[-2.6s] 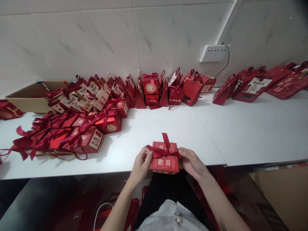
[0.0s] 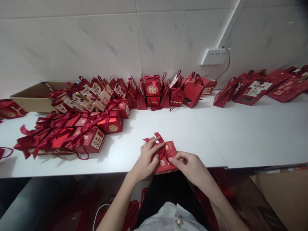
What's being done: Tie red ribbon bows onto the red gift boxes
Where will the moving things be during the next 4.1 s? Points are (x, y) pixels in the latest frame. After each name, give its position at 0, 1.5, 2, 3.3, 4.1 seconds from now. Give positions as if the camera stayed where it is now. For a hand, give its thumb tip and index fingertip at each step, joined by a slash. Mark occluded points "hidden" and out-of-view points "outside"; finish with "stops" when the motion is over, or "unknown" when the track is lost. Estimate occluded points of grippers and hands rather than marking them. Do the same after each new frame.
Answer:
red gift box with ribbon bow and gold rope handles: (165, 157) (165, 157) (165, 156) (164, 148) (162, 140)
left hand: (156, 155)/(166, 144) (151, 157)/(148, 162) (152, 152)/(149, 158) (157, 160)/(154, 138) (152, 136)/(151, 138)
right hand: (169, 157)/(175, 165) (178, 150)/(181, 155) (176, 148)/(182, 158) (181, 147)/(174, 141) (160, 153)/(162, 161)

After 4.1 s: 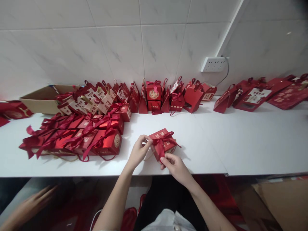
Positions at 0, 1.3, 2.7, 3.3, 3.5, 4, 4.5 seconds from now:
red gift box with ribbon bow and gold rope handles: (162, 144) (162, 148) stops
left hand: (152, 139)/(151, 142) (160, 145)/(157, 137) (161, 146)/(157, 137) (152, 138)/(149, 140) (154, 139)/(149, 148) (152, 141)/(150, 148) (150, 141)/(149, 148)
right hand: (159, 157)/(161, 165) (170, 160)/(173, 169) (149, 169)/(146, 184) (175, 156)/(178, 167) (170, 134)/(177, 147) (169, 143)/(171, 148) (171, 142)/(172, 148)

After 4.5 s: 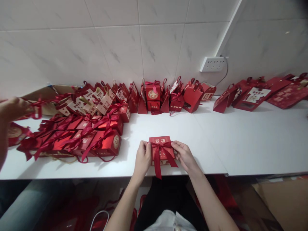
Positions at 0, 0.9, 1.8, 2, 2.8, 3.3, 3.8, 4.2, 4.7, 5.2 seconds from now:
red gift box with ribbon bow and gold rope handles: (161, 150) (162, 149) (161, 150) (162, 151) (162, 151) (163, 152) (163, 152) (164, 150) (186, 154) (231, 167)
left hand: (149, 142)/(148, 149) (159, 145)/(153, 136) (162, 147)/(155, 138) (162, 147)/(155, 138) (154, 138)/(150, 144) (152, 143)/(150, 151) (149, 143)/(149, 150) (153, 142)/(152, 145) (195, 176)/(202, 176) (245, 202)/(256, 205)
right hand: (171, 143)/(172, 148) (154, 167)/(157, 173) (178, 160)/(183, 173) (172, 159)/(175, 167) (168, 137)/(176, 147) (171, 141)/(176, 149) (180, 149)/(178, 145) (166, 164)/(174, 135) (189, 160)/(210, 142) (228, 173)/(265, 159)

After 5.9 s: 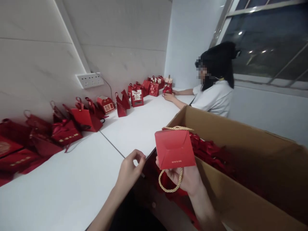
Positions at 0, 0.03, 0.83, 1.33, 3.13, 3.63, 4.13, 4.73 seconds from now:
red gift box with ribbon bow and gold rope handles: (174, 150) (175, 150) (226, 148) (254, 145) hidden hidden hidden hidden
left hand: (144, 155)/(144, 159) (146, 154)/(146, 157) (177, 148)/(179, 143) (178, 148)/(179, 144) (186, 156)/(186, 145) (80, 197)/(104, 169) unknown
right hand: (182, 145)/(167, 149) (185, 145)/(168, 149) (225, 160)/(254, 139) (266, 143)/(262, 145) unknown

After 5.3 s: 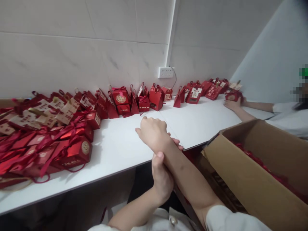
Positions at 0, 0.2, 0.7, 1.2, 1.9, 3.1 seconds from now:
left hand: (160, 150)/(169, 138) (166, 151)/(172, 141) (153, 148)/(151, 145) (145, 148)/(146, 144) (133, 148)/(134, 146) (151, 138)/(155, 138)
right hand: (138, 128)/(145, 124) (137, 131)/(143, 127) (133, 128)/(138, 126) (124, 126)/(132, 126) (110, 130)/(121, 127) (131, 123)/(137, 122)

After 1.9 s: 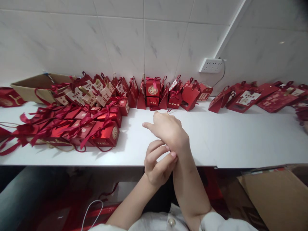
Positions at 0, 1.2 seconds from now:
left hand: (173, 157)/(175, 156) (191, 147)/(198, 151)
right hand: (144, 123)/(153, 122) (164, 120)/(170, 119)

